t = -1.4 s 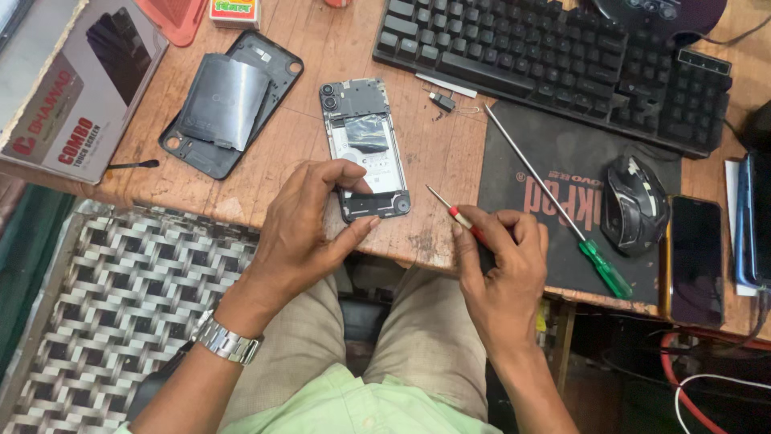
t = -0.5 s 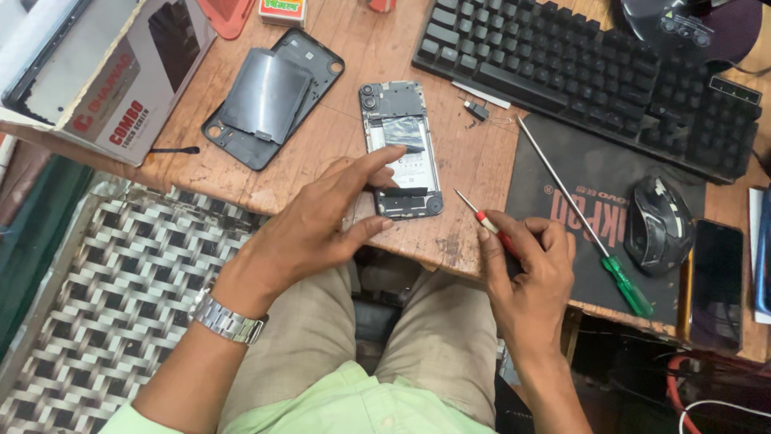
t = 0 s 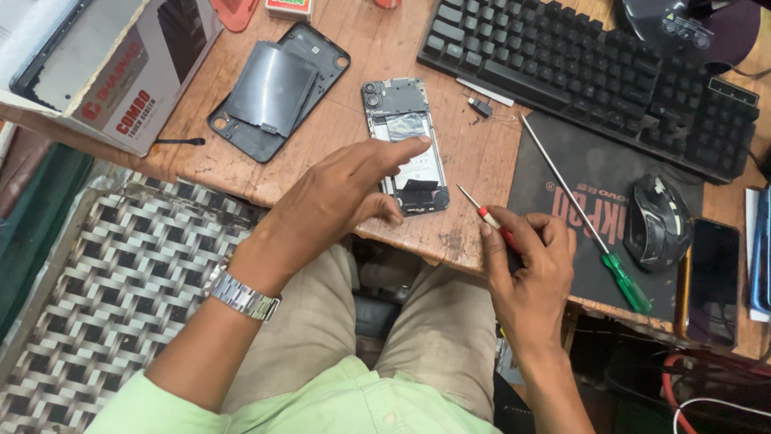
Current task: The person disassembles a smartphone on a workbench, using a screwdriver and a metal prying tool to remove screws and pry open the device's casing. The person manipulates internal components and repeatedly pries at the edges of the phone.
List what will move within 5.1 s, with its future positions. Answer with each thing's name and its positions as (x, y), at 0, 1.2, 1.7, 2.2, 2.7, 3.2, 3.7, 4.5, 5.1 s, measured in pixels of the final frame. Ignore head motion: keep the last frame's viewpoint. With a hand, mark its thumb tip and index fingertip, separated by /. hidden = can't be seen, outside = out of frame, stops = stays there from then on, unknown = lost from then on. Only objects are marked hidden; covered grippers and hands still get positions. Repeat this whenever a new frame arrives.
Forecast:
small red and white screwdriver: (492, 221) (507, 224) (520, 195) (496, 187) (523, 181) (506, 178) stops
left hand: (398, 211)/(424, 140) (419, 224)/(417, 169) (412, 204)/(412, 176) (410, 207)/(406, 182) (409, 210)/(402, 188) (405, 209)/(403, 180) (402, 207)/(398, 185) (399, 208)/(402, 176) (396, 206)/(397, 177)
right hand: (486, 230)/(493, 211) (504, 228)/(514, 219) (537, 201)/(545, 197) (510, 196)/(523, 192) (542, 185)/(555, 183) (480, 205)/(486, 187) (450, 214)/(446, 188) (471, 228)/(443, 195) (456, 205)/(451, 188)

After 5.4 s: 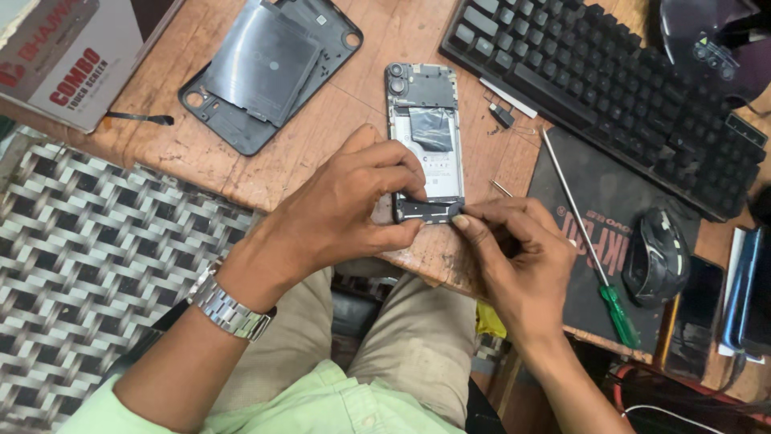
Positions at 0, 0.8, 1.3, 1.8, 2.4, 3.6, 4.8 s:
opened smartphone with exposed internals: (425, 145) (424, 142) (430, 144) (431, 145) (432, 138) (444, 155) (457, 149)
small red and white screwdriver: (506, 192) (506, 192) (506, 192) (540, 222) (526, 232) (533, 216) (531, 207)
left hand: (412, 226)/(414, 194) (410, 228)/(414, 197) (413, 234)/(415, 198) (409, 230)/(409, 207) (422, 222)/(415, 205) (431, 250)/(441, 231) (500, 224)/(479, 143)
right hand: (463, 221)/(470, 210) (474, 217)/(461, 207) (540, 193)/(540, 176) (556, 231)/(575, 209) (533, 247)/(547, 235) (531, 230)/(546, 214) (525, 221)/(543, 205)

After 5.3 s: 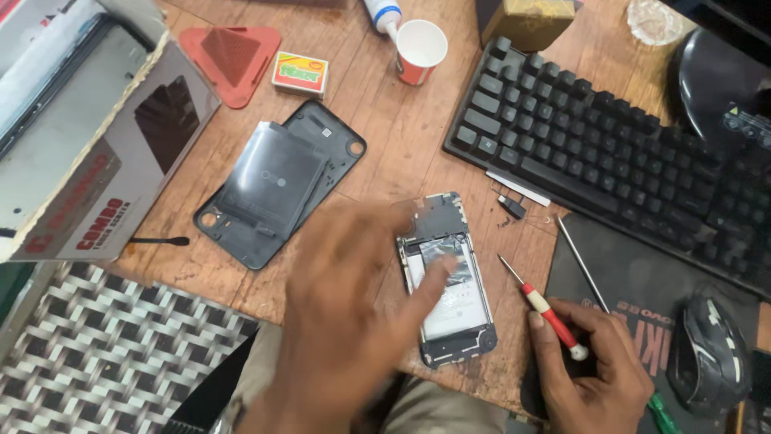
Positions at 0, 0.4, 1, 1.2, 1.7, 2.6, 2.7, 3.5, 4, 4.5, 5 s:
opened smartphone with exposed internals: (445, 280) (441, 279) (430, 285) (430, 286) (432, 284) (428, 288) (429, 288) (428, 291) (430, 291) (424, 297) (453, 294)
small red and white screwdriver: (542, 306) (539, 304) (531, 307) (528, 308) (519, 310) stops
left hand: (458, 295)/(411, 199) (432, 280)/(393, 193) (415, 277)/(383, 184) (412, 279)/(379, 179) (411, 279)/(380, 178) (407, 276)/(373, 171) (407, 278)/(374, 172) (407, 279)/(374, 173) (411, 278)/(374, 172) (418, 277)/(372, 169) (430, 274)/(401, 187)
right hand: (536, 319)/(553, 303) (538, 320)/(558, 301) (462, 264)/(464, 218) (437, 250)/(425, 207) (458, 254)/(428, 205) (429, 255)/(414, 213) (431, 254)/(415, 216) (433, 251)/(420, 213) (431, 254)/(417, 216) (434, 333)/(482, 275) (430, 353)/(498, 334)

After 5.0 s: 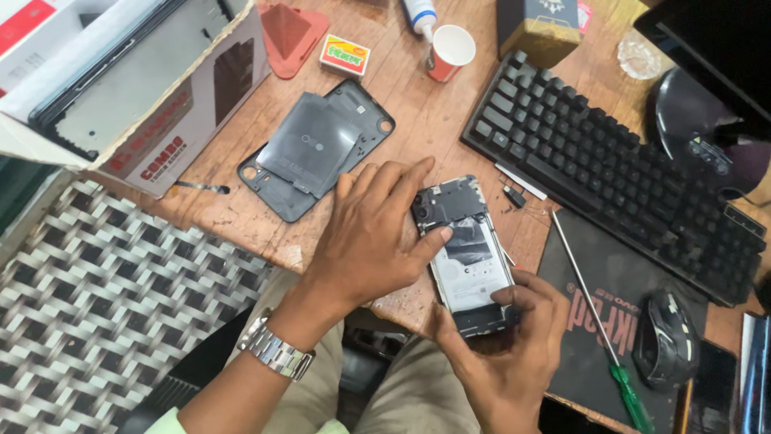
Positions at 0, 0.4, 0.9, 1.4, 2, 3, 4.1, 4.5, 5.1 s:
left hand: (446, 238)/(430, 158) (451, 233)/(440, 175) (451, 240)/(437, 182) (443, 237)/(433, 182) (442, 237)/(432, 183) (442, 240)/(435, 192) (446, 226)/(439, 193) (437, 220)/(432, 197) (425, 203)/(420, 172)
right hand: (436, 314)/(500, 296) (466, 308)/(511, 288) (473, 303)/(514, 287) (474, 301)/(503, 284) (473, 299)/(507, 278) (474, 294)/(504, 281) (478, 292)/(502, 282) (478, 294)/(498, 285) (448, 300)/(511, 241)

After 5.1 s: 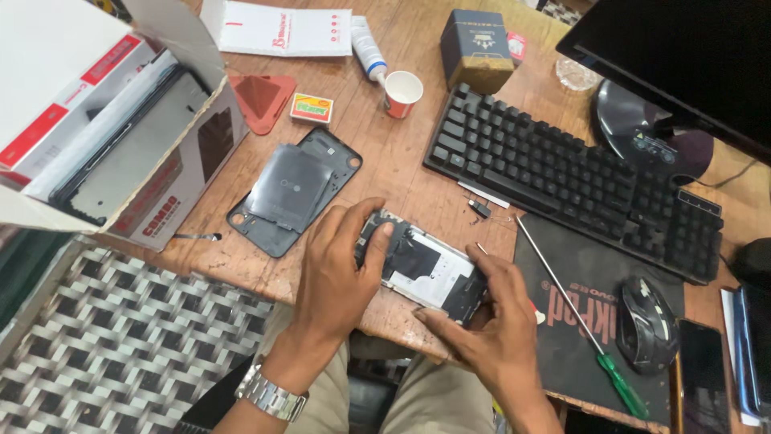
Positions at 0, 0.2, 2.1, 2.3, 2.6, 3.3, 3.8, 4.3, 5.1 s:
opened smartphone with exposed internals: (422, 268) (422, 272) hidden hidden hidden (440, 245) (397, 245) (388, 248) (387, 250)
flat metal prying tool: hidden hidden outside outside outside (567, 384) (496, 298) (480, 306) (469, 297)
right hand: (426, 315)/(474, 252) (419, 317)/(466, 257) outside outside outside (548, 377)/(564, 366) (484, 288)/(486, 282) (474, 299)/(476, 295) (469, 292)/(466, 288)

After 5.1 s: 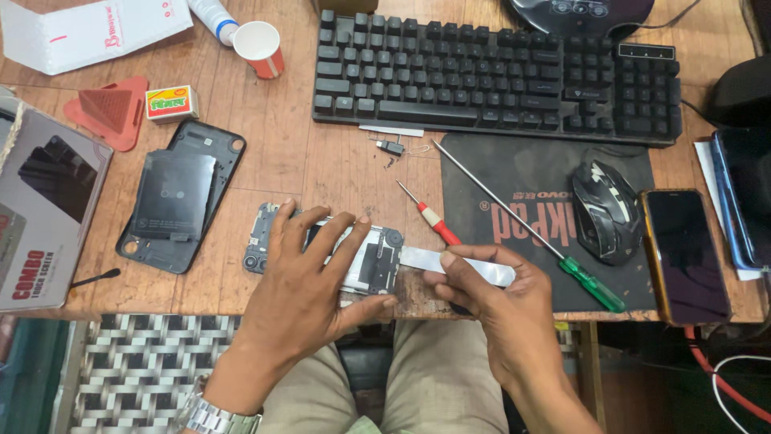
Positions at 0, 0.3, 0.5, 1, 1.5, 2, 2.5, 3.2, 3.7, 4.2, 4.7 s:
flat metal prying tool: (457, 265) (455, 267) (450, 267) (445, 271) (443, 273) (455, 278) (463, 275) (467, 258) stops
left hand: (392, 305)/(363, 224) (388, 309)/(373, 236) (386, 308)/(375, 241) (386, 306)/(373, 245) (387, 303)/(372, 245) (380, 308)/(373, 245) (374, 309)/(368, 264) (382, 311)/(358, 269) (385, 308)/(356, 264) (384, 309)/(357, 266) (379, 310)/(359, 261)
right hand: (452, 261)/(451, 253) (444, 265)/(445, 253) (440, 267)/(434, 257) (434, 269)/(429, 257) (433, 271)/(432, 255) (438, 273)/(437, 262) (448, 271)/(447, 258) (453, 257)/(463, 240) stops

